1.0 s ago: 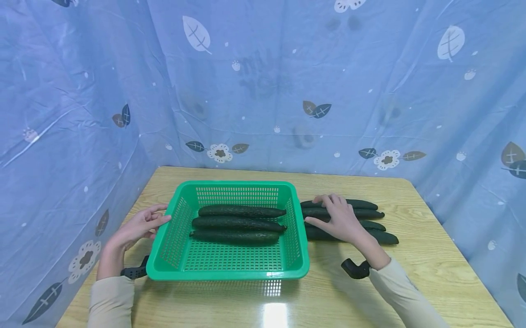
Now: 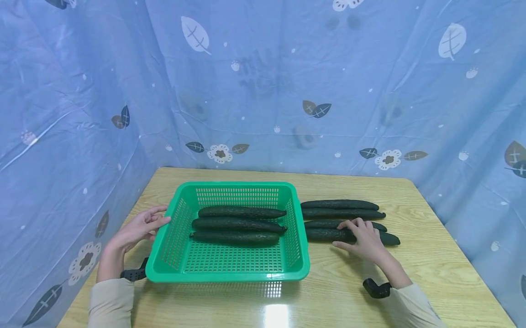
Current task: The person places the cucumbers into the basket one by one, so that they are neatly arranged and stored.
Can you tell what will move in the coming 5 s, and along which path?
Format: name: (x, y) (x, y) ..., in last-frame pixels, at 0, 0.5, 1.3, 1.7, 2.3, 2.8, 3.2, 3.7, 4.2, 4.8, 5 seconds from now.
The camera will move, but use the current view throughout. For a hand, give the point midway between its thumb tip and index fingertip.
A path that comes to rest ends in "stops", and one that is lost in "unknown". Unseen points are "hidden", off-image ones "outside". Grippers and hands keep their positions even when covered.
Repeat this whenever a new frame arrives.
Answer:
dark green cucumber: (352, 236) (352, 236) (352, 237) (354, 240) (361, 235) (373, 226) (378, 219) (374, 214) (354, 209) (327, 210) (317, 210)
right hand: (338, 238) (339, 239) (342, 238) (342, 239) (350, 232) (356, 223) (360, 216) (356, 211) (338, 208) (312, 208) (302, 209)

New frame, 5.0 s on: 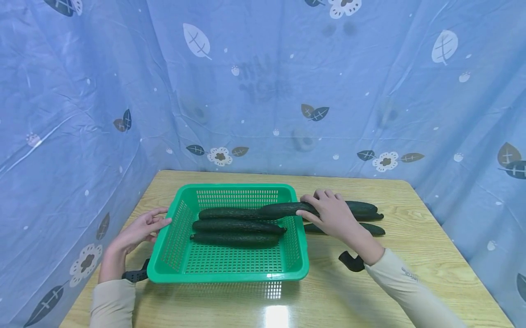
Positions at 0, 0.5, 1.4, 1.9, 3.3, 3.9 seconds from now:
dark green cucumber: (316, 210) (294, 211) (255, 219) (238, 221) (237, 247) (236, 247)
right hand: (302, 210) (277, 210) (237, 220) (222, 219) (229, 243) (238, 242)

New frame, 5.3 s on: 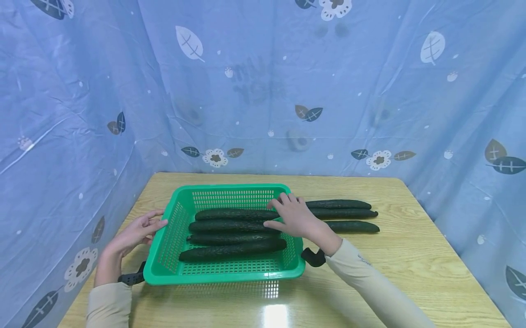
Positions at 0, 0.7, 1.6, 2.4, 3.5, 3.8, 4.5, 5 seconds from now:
dark green cucumber: (339, 226) (339, 226) (339, 226) (340, 225) (347, 221) (349, 219) (350, 213) (340, 215)
right hand: (267, 219) (297, 216) (327, 225) (328, 226) (335, 219) (336, 216) (333, 210) (322, 212)

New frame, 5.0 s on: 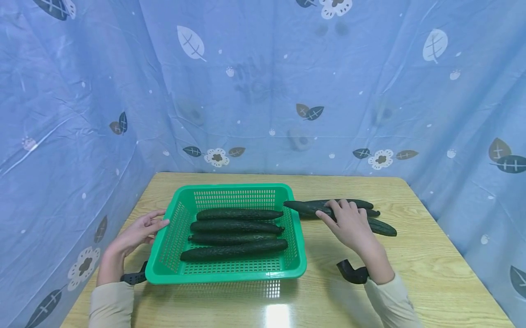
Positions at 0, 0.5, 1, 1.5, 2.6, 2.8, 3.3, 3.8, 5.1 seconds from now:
dark green cucumber: (341, 214) (319, 220) (295, 226) (267, 233) (239, 247) (237, 248) (236, 254) (237, 258) (236, 266)
right hand: (323, 212) (302, 220) (279, 227) (252, 236) (221, 251) (220, 252) (223, 253) (226, 255) (257, 235)

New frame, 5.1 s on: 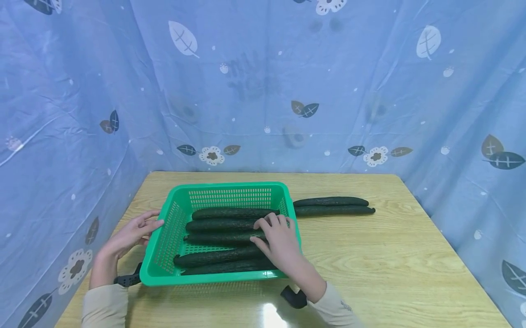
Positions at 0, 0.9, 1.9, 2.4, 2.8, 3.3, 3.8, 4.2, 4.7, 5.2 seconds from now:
dark green cucumber: (334, 210) (334, 210) (334, 210) (335, 210) (335, 212) (338, 215) (339, 204) (343, 197) (337, 189) (321, 185)
right hand: (253, 235) (309, 212) (325, 212) (325, 212) (324, 212) (323, 212) (327, 201) (330, 193) (324, 185) (307, 184)

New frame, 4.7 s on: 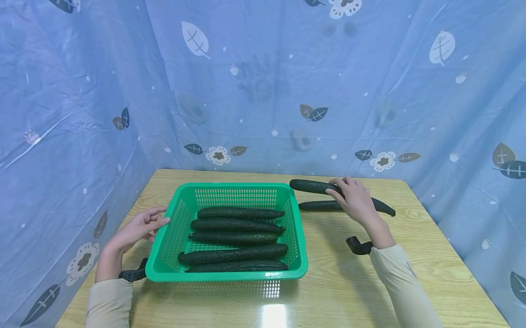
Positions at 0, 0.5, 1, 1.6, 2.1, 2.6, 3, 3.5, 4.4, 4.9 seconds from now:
dark green cucumber: (344, 192) (328, 188) (307, 186) (279, 190) (258, 193) (242, 204) (239, 210) stops
right hand: (330, 188) (313, 186) (292, 185) (263, 189) (242, 194) (226, 201) (224, 206) (225, 211) (231, 215) (235, 210)

